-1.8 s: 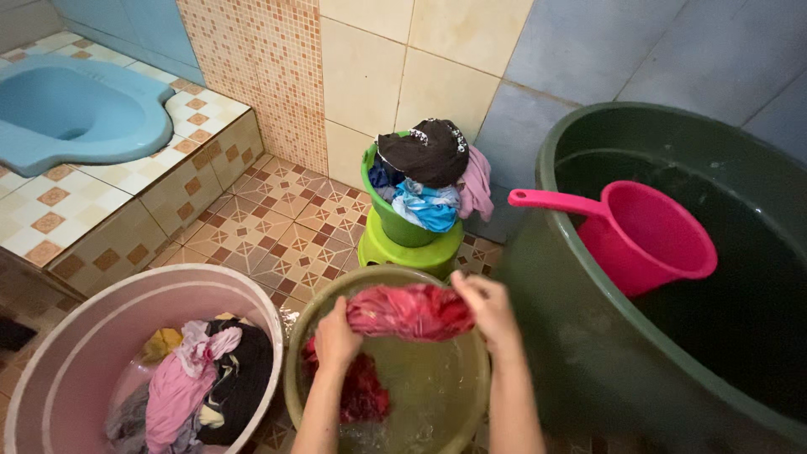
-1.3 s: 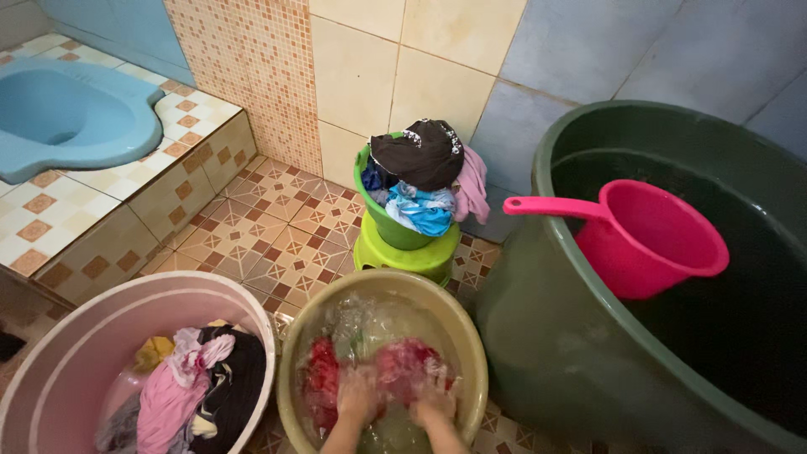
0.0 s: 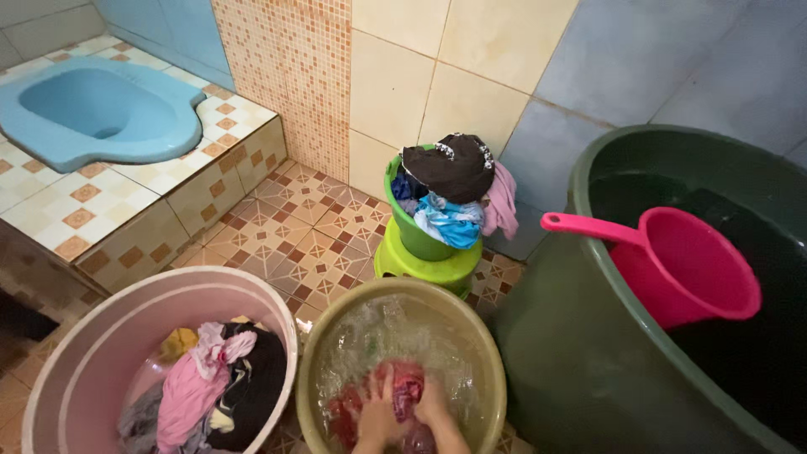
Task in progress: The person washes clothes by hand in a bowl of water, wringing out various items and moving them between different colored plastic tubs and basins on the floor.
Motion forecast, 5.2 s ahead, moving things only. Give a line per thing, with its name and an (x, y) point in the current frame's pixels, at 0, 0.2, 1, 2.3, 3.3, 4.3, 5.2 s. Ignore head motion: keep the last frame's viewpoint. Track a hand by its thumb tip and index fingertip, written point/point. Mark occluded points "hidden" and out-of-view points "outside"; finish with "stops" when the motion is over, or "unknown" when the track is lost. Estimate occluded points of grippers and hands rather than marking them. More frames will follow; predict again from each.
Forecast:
red patterned garment: (391, 397) (390, 398) (401, 339) (401, 410) (385, 426) (457, 125) (446, 162)
left hand: (414, 414)/(387, 358) (410, 422)/(390, 370) (378, 372)/(373, 342) (396, 339)/(418, 351) outside/(395, 392) (447, 140)/(406, 88) (433, 219)/(400, 167)
right hand: (411, 393)/(422, 363) (405, 385)/(417, 369) (407, 345)/(429, 286) (410, 398)/(410, 363) outside/(400, 384) (487, 118)/(537, 63) (478, 173)/(507, 145)

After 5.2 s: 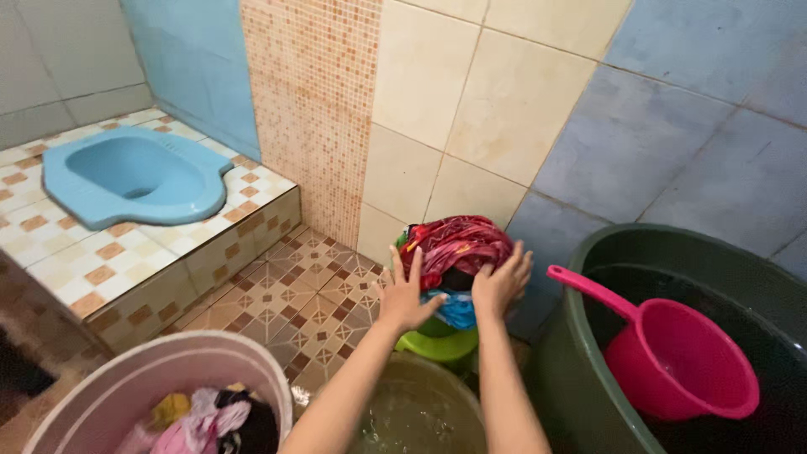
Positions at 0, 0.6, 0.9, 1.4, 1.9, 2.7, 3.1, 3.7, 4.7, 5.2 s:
plain pink garment: (187, 439) (187, 439) (187, 439) (211, 438) (262, 420) outside outside outside (412, 425) (418, 433)
left hand: (444, 303)/(416, 252) outside outside/(157, 451) (200, 440)/(184, 432) outside outside outside outside (395, 453)/(389, 449) (425, 405)/(404, 407)
right hand: (488, 262)/(515, 240) outside outside outside/(238, 428) (236, 435)/(243, 402) outside outside (457, 453)/(448, 437) (437, 385)/(447, 397) (446, 413)/(437, 412)

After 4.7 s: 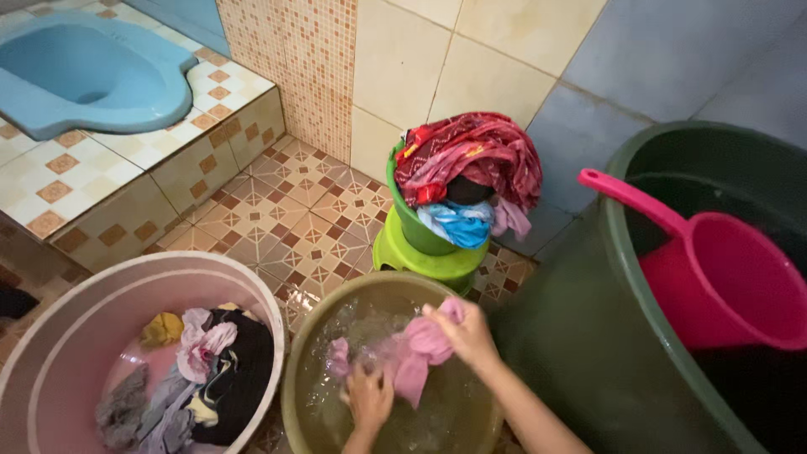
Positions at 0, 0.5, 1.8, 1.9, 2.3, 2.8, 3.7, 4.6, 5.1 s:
plain pink garment: (410, 349) (415, 357) (423, 348) (420, 367) (406, 361) (428, 372) (453, 351) (437, 384) (423, 411)
left hand: (391, 379)/(385, 375) (420, 340)/(396, 342) (375, 303)/(370, 288) (379, 328)/(382, 315) (401, 403)/(387, 377) (381, 372)/(375, 356) (407, 379)/(397, 358) (420, 407)/(406, 362) (433, 368)/(421, 354)
right hand: (434, 315)/(445, 326) (444, 345)/(434, 344) (500, 314)/(511, 323) (475, 342)/(479, 348) (450, 410)/(454, 411) (487, 329)/(483, 328) (497, 341)/(499, 333) (435, 429)/(427, 402) (425, 370)/(420, 364)

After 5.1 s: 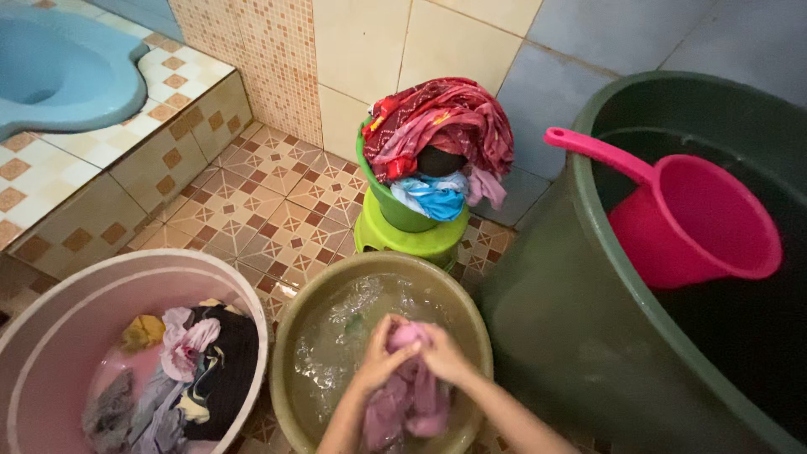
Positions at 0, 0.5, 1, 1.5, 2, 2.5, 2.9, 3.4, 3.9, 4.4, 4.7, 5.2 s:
plain pink garment: (407, 385) (422, 334) (376, 354) (393, 323) (403, 329) (375, 350) (407, 353) (385, 339) (385, 369) (374, 330) (376, 345) (377, 319)
left hand: (415, 342)/(403, 329) (353, 327)/(350, 325) (367, 372)/(364, 348) (343, 279)/(332, 262) (374, 302)/(365, 290) (378, 395)/(383, 352) (407, 364)/(396, 320) (368, 351)/(361, 326) (386, 381)/(382, 344) (308, 321)/(312, 283) (334, 356)/(378, 309) (408, 337)/(403, 317)
right hand: (407, 345)/(403, 340) (481, 293)/(480, 288) (408, 363)/(404, 351) (463, 300)/(468, 289) (453, 320)/(447, 311) (421, 364)/(422, 340) (420, 366)/(422, 337) (432, 354)/(430, 326) (412, 409)/(421, 348) (412, 372)/(419, 319) (356, 349)/(363, 314) (349, 288)/(365, 275)

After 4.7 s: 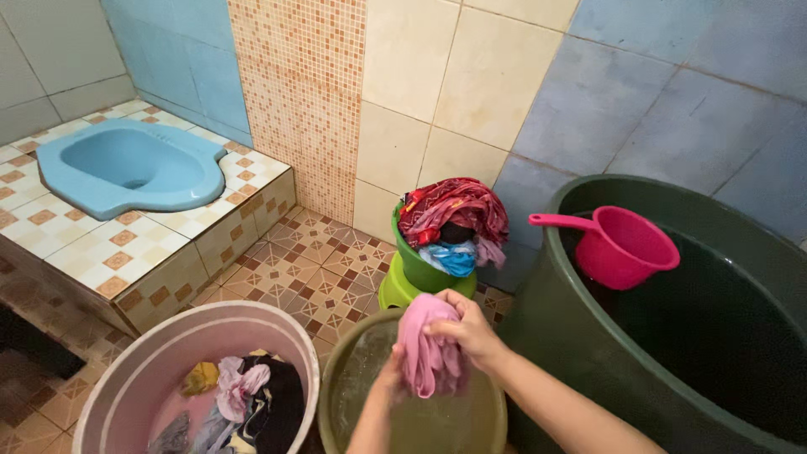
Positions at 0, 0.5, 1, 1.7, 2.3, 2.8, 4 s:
plain pink garment: (429, 347) (420, 345) (406, 335) (447, 197) (455, 194) (471, 204) (471, 204)
black garment with cream trim: (276, 404) (276, 404) (276, 404) (276, 404) (276, 404) (276, 404) (294, 317)
left hand: (403, 352)/(425, 329) (444, 354)/(438, 342) (421, 357)/(406, 326) (428, 184)/(439, 156) (462, 215)/(450, 191) (298, 331)/(285, 326) (292, 366)/(285, 319)
right hand: (427, 332)/(428, 314) (405, 314)/(413, 307) (400, 313)/(418, 301) (465, 224)/(474, 190) (457, 220)/(462, 199) (317, 346)/(310, 322) (308, 266)/(302, 272)

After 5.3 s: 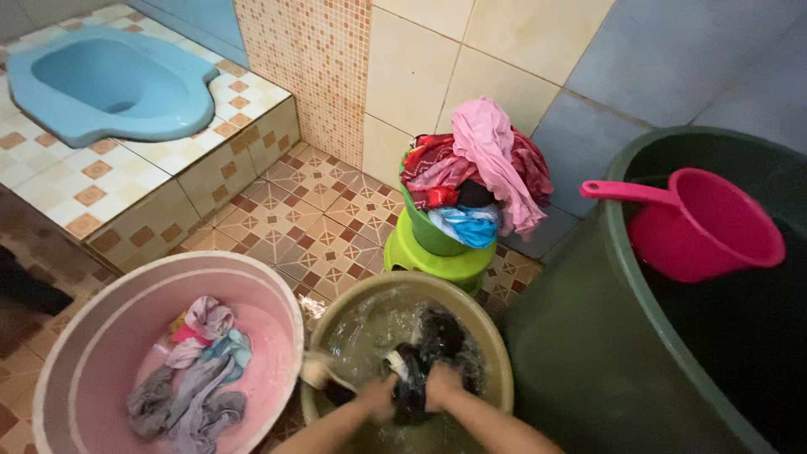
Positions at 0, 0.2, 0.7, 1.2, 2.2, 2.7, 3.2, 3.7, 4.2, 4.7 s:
black garment with cream trim: (419, 366) (420, 355) (425, 341) (414, 363) (412, 357) (413, 360) (400, 359) (406, 363) (413, 361) (416, 363)
left hand: (395, 409)/(392, 374) (416, 394)/(396, 363) (406, 330)/(414, 309) (432, 307)/(425, 283) (403, 351)/(410, 334) (393, 359)/(414, 328) (423, 331)/(426, 314) (418, 333)/(417, 316) (437, 327)/(441, 308) (378, 358)/(401, 331)
right hand: (428, 405)/(438, 378) (432, 351)/(427, 335) (468, 310)/(457, 295) (412, 361)/(436, 339) (439, 396)/(459, 404) (447, 345)/(460, 334) (470, 323)/(468, 308) (463, 324)/(463, 319) (474, 320)/(469, 308) (465, 398)/(454, 341)

